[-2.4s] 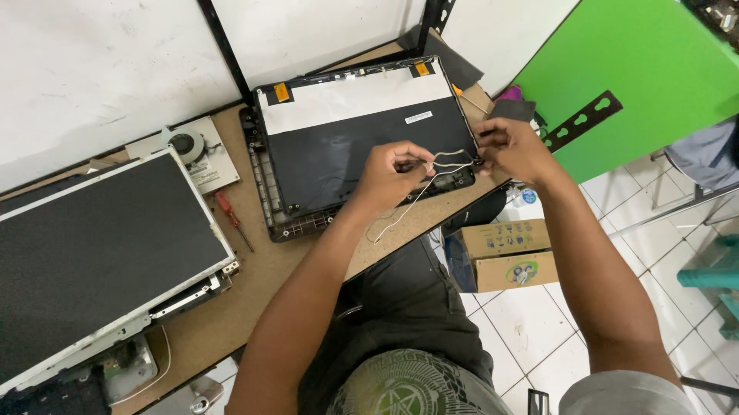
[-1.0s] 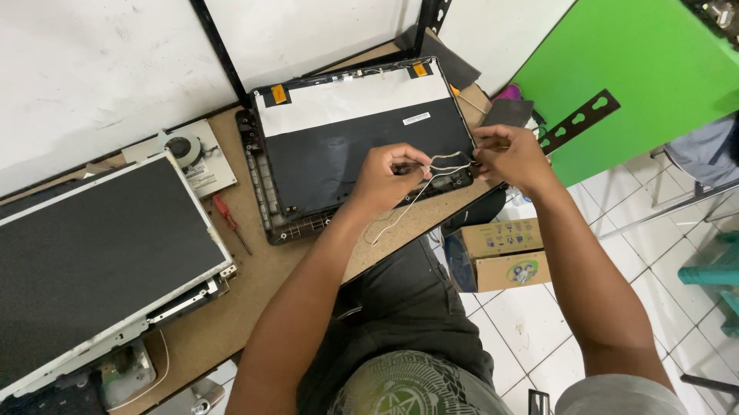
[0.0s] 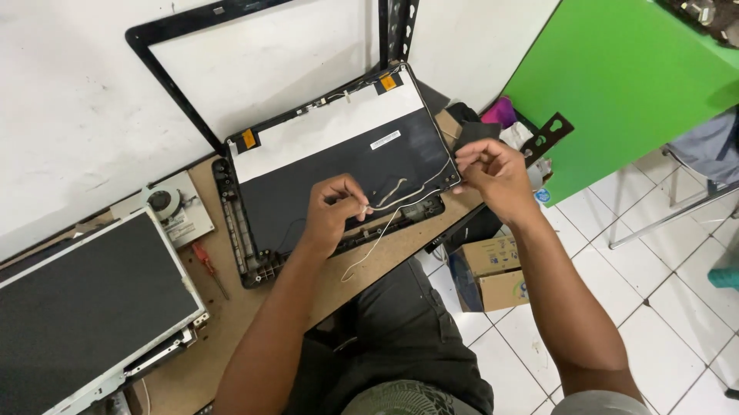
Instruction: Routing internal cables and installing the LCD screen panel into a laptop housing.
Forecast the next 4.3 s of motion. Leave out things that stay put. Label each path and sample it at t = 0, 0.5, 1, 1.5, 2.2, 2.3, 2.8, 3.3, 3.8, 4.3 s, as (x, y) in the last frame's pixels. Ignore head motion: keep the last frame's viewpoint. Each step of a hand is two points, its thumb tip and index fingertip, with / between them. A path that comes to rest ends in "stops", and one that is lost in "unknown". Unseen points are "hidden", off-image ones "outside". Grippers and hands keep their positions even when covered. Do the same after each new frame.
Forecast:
left hand: (365, 202)/(368, 203) (378, 216)/(385, 212) (385, 207)/(389, 196) (388, 206)/(390, 195) (387, 204)/(389, 194) (387, 205)/(389, 193) (389, 210)/(392, 197) stops
right hand: (463, 169)/(459, 152) (446, 172)/(448, 155) (440, 178)/(444, 165) (439, 179)/(440, 166) (446, 183)/(444, 164) (446, 184)/(445, 164) (442, 185)/(447, 177) (446, 182)/(445, 175) (442, 186)/(441, 179) (439, 192)/(442, 182)

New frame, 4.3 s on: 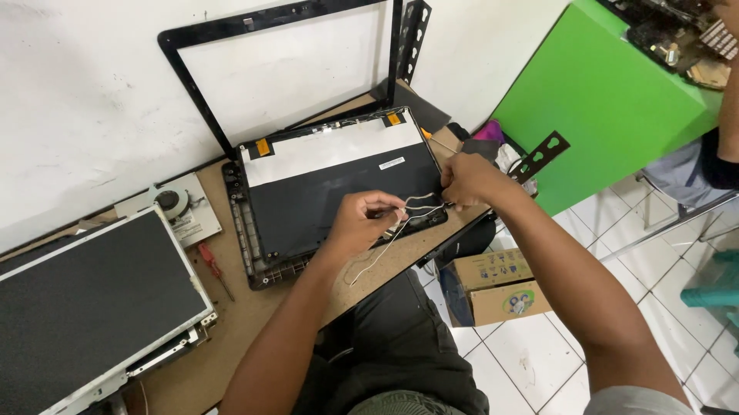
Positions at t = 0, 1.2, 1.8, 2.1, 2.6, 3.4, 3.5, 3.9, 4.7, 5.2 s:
right hand: (444, 202)/(446, 193) (444, 203)/(448, 190) (448, 198)/(448, 193) (446, 200)/(449, 197) (446, 206)/(448, 197) (450, 201)/(447, 193) (456, 199)/(449, 190) stops

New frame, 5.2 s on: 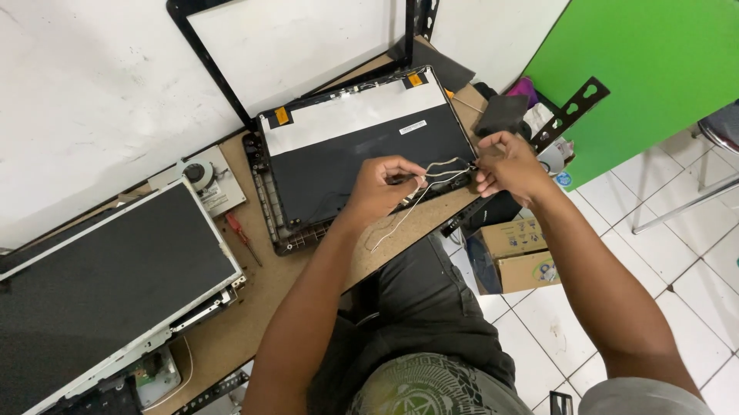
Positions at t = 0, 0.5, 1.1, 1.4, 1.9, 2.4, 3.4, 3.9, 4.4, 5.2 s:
right hand: (477, 162)/(480, 146) (479, 164)/(477, 150) (485, 161)/(481, 150) (482, 162)/(479, 151) (482, 165)/(476, 157) stops

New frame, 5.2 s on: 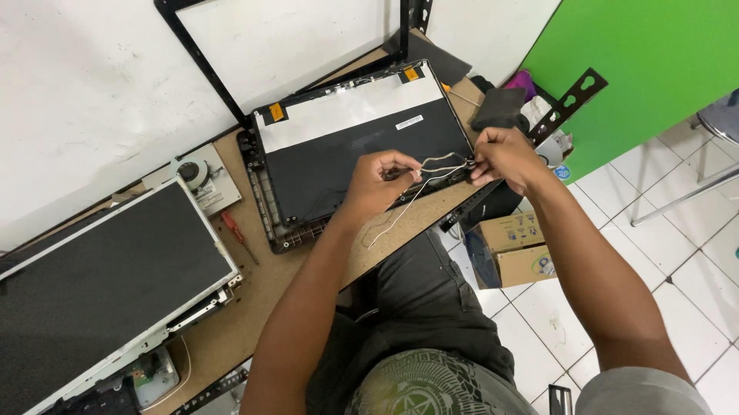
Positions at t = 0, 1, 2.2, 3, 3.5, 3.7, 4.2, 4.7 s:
left hand: (412, 176)/(421, 165) (413, 174)/(421, 164) (417, 176)/(424, 165) (417, 175)/(424, 164) (414, 175)/(421, 164) (412, 171)/(419, 161) (404, 164)/(413, 155) (399, 159)/(406, 151)

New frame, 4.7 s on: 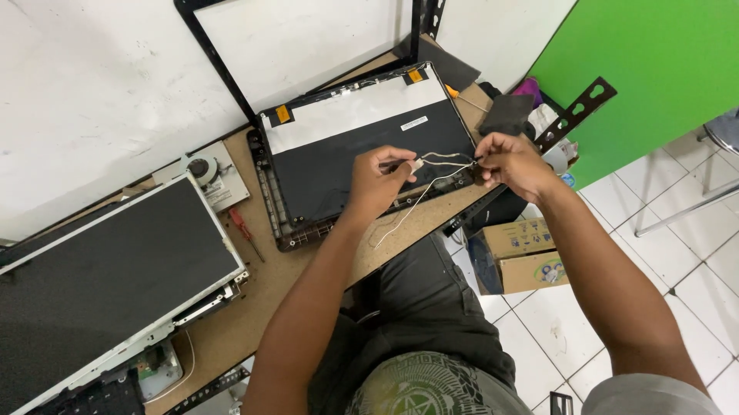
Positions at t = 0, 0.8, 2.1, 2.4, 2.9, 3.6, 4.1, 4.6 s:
left hand: (407, 162)/(414, 154) (403, 162)/(405, 149) (403, 155)/(402, 143) (397, 157)/(402, 150) (394, 163)/(404, 152) (409, 166)/(420, 161) (408, 158)/(413, 157) (366, 178)/(375, 164)

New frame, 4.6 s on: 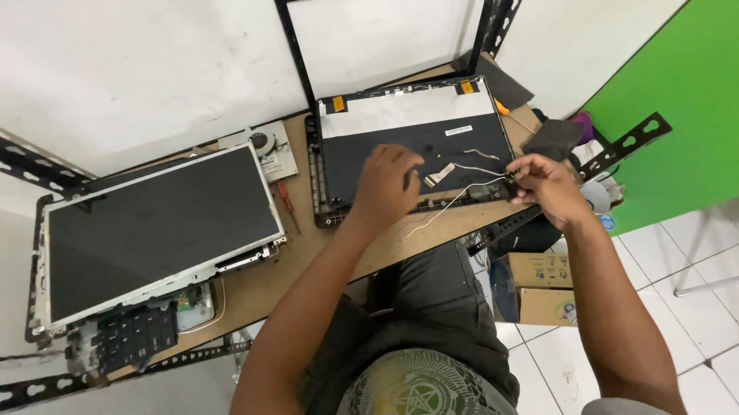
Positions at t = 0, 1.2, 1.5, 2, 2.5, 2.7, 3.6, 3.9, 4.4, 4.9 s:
thin black antenna wire: (430, 151) (430, 151) (372, 184) (379, 191) (385, 194) (384, 192) (386, 188) (388, 192) (395, 195) (391, 188)
left hand: (412, 173)/(422, 162) (327, 180)/(342, 170) (346, 210)/(352, 196) (348, 209)/(352, 203) (352, 215)/(360, 205) (354, 216)/(361, 204) (376, 217)/(367, 201) (381, 218)/(368, 203) stops
right hand: (518, 181)/(508, 168) (391, 186)/(379, 169) (372, 182)/(363, 179) (390, 190)/(382, 190) (395, 189)/(392, 192) (393, 187)/(392, 190) (393, 180)/(392, 183) (400, 186)/(401, 189) (412, 190)/(410, 196) (406, 178)/(401, 181)

